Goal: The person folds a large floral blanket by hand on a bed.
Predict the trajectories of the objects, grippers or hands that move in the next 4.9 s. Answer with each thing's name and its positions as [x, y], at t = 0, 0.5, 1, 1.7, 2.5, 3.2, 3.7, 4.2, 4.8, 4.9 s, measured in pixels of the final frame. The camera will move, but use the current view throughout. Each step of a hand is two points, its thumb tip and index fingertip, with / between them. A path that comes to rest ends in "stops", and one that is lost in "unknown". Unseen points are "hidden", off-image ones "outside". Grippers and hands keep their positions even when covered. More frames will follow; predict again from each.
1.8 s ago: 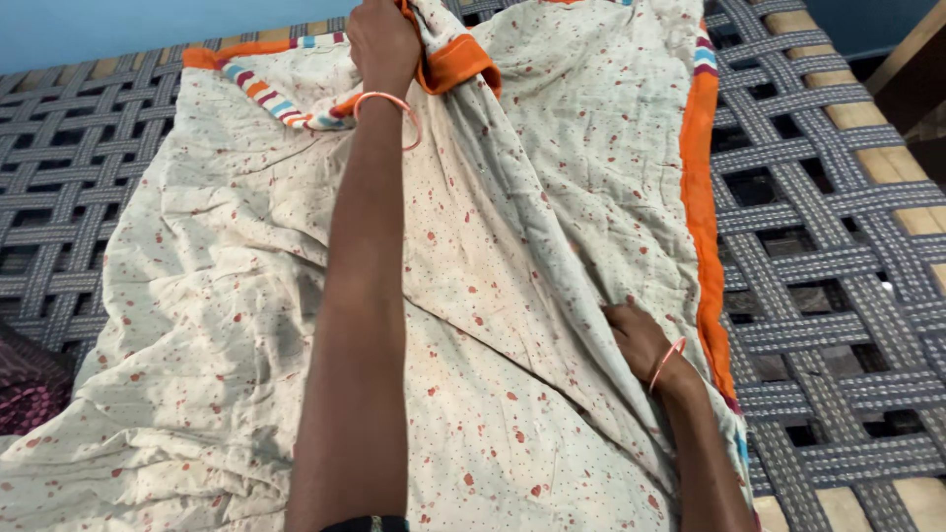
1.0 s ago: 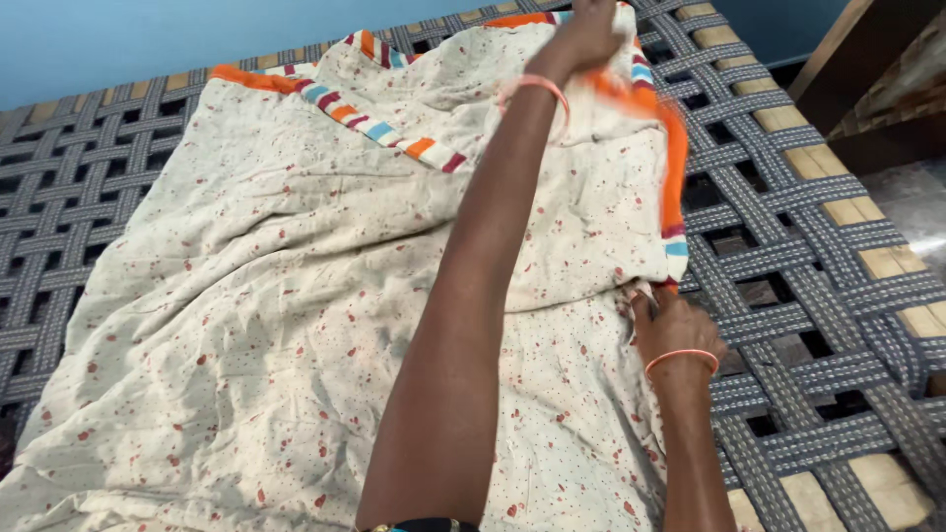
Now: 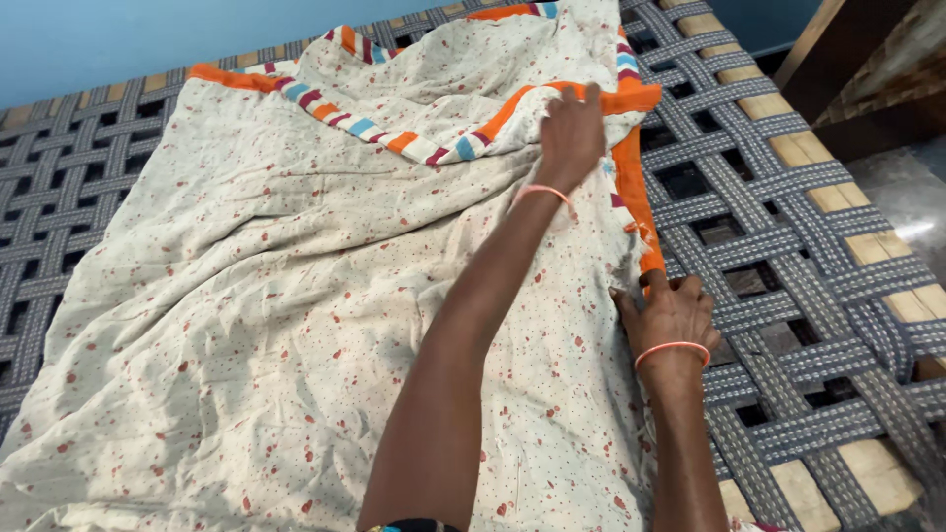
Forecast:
cream floral blanket with orange border: [370, 288] [377, 290] [379, 295] [385, 321] [391, 307] [376, 311] [366, 298] [359, 289] [341, 294] [334, 288]
left hand: [595, 129]/[589, 103] [631, 173]/[627, 173] [631, 167]/[638, 161] [400, 266]/[398, 239] [398, 201]/[392, 171] [305, 237]/[256, 206] [271, 213]/[268, 203] [228, 182]/[221, 173] [192, 244]/[156, 235] [163, 222]/[149, 220]
right hand: [612, 297]/[648, 279] [616, 303]/[663, 273] [656, 292]/[691, 275] [681, 298]/[698, 297] [490, 337]/[490, 290] [443, 314]/[452, 275] [320, 357]/[322, 310] [319, 363]/[317, 318] [323, 369]/[308, 332] [324, 368]/[301, 336]

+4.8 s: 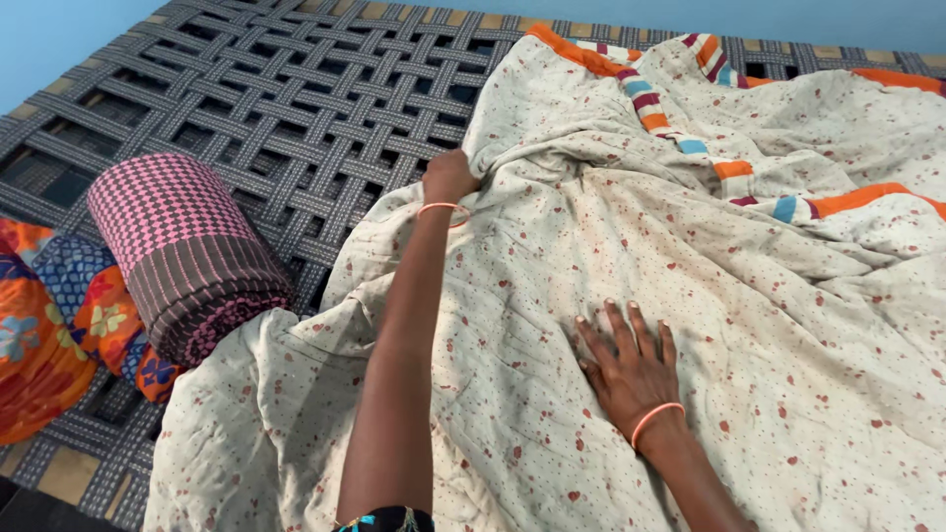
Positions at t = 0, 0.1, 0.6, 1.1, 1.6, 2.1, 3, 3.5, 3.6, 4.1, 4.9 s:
cream floral blanket with orange border: [606, 296] [606, 288] [602, 286] [569, 314] [570, 343] [597, 350] [633, 341] [629, 342] [627, 345] [613, 362] [586, 407]
left hand: [481, 184]/[456, 164] [474, 157]/[463, 149] [484, 149]/[449, 112] [474, 248]/[464, 220] [461, 282]/[435, 255] [463, 269]/[433, 241] [451, 258]/[438, 254] [452, 254]/[441, 262] [453, 254]/[442, 264] [412, 274]/[398, 287] [340, 278]/[324, 288]
right hand: [586, 363]/[586, 321] [587, 362]/[579, 322] [596, 376]/[579, 335] [585, 368]/[572, 331] [575, 368]/[564, 331] [628, 358]/[642, 317] [841, 353]/[910, 342] [882, 366]/outside [891, 369]/outside [898, 401]/[924, 409] outside

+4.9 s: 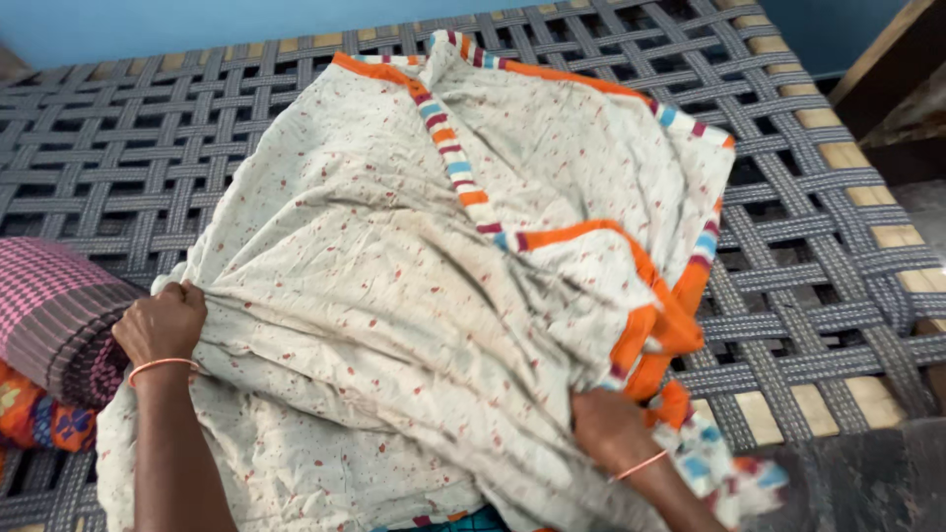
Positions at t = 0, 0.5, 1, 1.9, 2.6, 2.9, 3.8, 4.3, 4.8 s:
cream floral blanket with orange border: [436, 303] [436, 296] [431, 289] [419, 277] [419, 256] [419, 241] [443, 225] [445, 239] [443, 249]
left hand: [187, 282]/[178, 299] [294, 234]/[283, 227] [589, 227]/[579, 205] [583, 215]/[571, 217] [591, 182]/[589, 176] [601, 161]/[605, 163] [682, 152]/[679, 141] [730, 282]/[707, 255] [679, 244]/[684, 230]
right hand: [578, 407]/[576, 407] [568, 404]/[570, 403] [651, 275]/[639, 274] [634, 179]/[655, 165] [673, 163]/[690, 164] [673, 166]/[675, 178] [706, 166]/[704, 171] [797, 196]/[793, 203] [792, 178]/[789, 183]

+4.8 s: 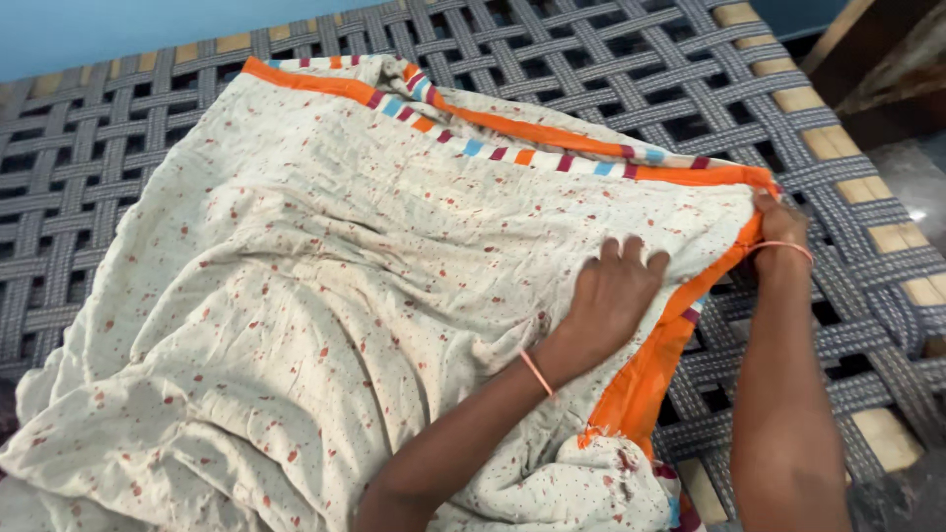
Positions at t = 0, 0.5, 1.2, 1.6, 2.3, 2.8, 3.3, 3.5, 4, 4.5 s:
cream floral blanket with orange border: [377, 296] [378, 291] [397, 326] [375, 342] [402, 324] [412, 313] [418, 300] [416, 295] [428, 295] [412, 301]
left hand: [637, 290]/[643, 273] [655, 385]/[658, 349] [718, 517]/[734, 480] outside [526, 239]/[547, 208] [538, 202]/[542, 191] [607, 163]/[612, 153] [599, 178]/[610, 157] stops
right hand: [760, 188]/[758, 193] [789, 173]/[808, 183] [817, 238]/[847, 253] [717, 223]/[733, 226] [661, 262]/[680, 271] [667, 273]/[696, 264] [722, 249]/[747, 248] [719, 249]/[750, 242] [725, 237]/[757, 237] [618, 178]/[627, 170]

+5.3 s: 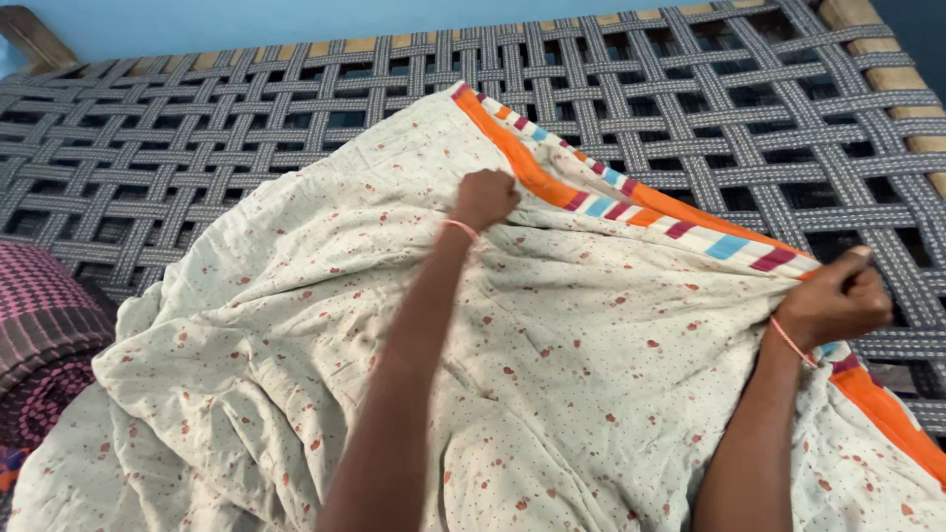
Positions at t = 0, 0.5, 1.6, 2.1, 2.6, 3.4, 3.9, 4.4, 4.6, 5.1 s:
cream floral blanket with orange border: [473, 340] [472, 350] [495, 326] [481, 341] [471, 357] [484, 311] [488, 317] [486, 316] [479, 311] [482, 304]
left hand: [520, 204]/[511, 200] [529, 209]/[524, 208] [371, 67]/[363, 71] [324, 69]/[339, 90] [340, 176]/[345, 183] [528, 67]/[522, 27] [576, 189]/[595, 157] [570, 176]/[582, 160] [573, 153]/[573, 147] [600, 177]/[614, 153]
right hand: [862, 259]/[834, 284] [910, 287]/[872, 304] [889, 279]/[856, 304] [870, 276]/[833, 293] [828, 258]/[802, 285] [875, 272]/[838, 284] [866, 257]/[830, 289] [869, 250]/[834, 283] [865, 249]/[832, 284] [854, 250]/[830, 275]

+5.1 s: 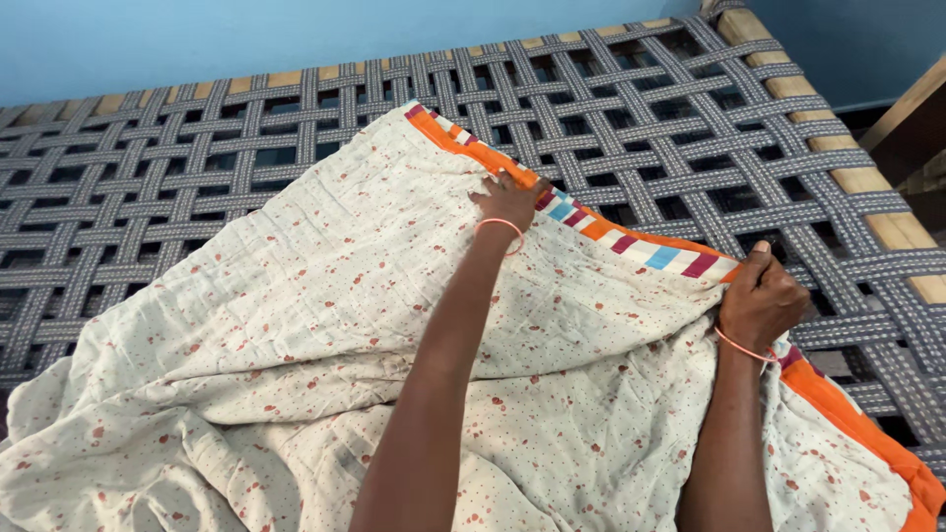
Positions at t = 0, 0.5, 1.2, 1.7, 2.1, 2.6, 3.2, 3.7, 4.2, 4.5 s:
cream floral blanket with orange border: [429, 340] [431, 342] [432, 339] [433, 342] [439, 347] [439, 337] [443, 322] [463, 326] stops
left hand: [531, 198]/[541, 174] [530, 192]/[528, 179] [534, 193]/[533, 172] [638, 278]/[629, 222] [627, 262]/[624, 232] [604, 219]/[601, 205] [582, 170]/[577, 161] [518, 150]/[511, 143] [588, 184]/[588, 164] [711, 269]/[700, 228]
right hand: [765, 248]/[750, 272] [764, 246]/[749, 272] [765, 243]/[750, 270] [756, 243]/[747, 274] [731, 249]/[741, 273] [704, 224]/[720, 241] [705, 245]/[719, 243] [749, 229]/[783, 219] [705, 229]/[720, 207] [710, 226]/[732, 196]

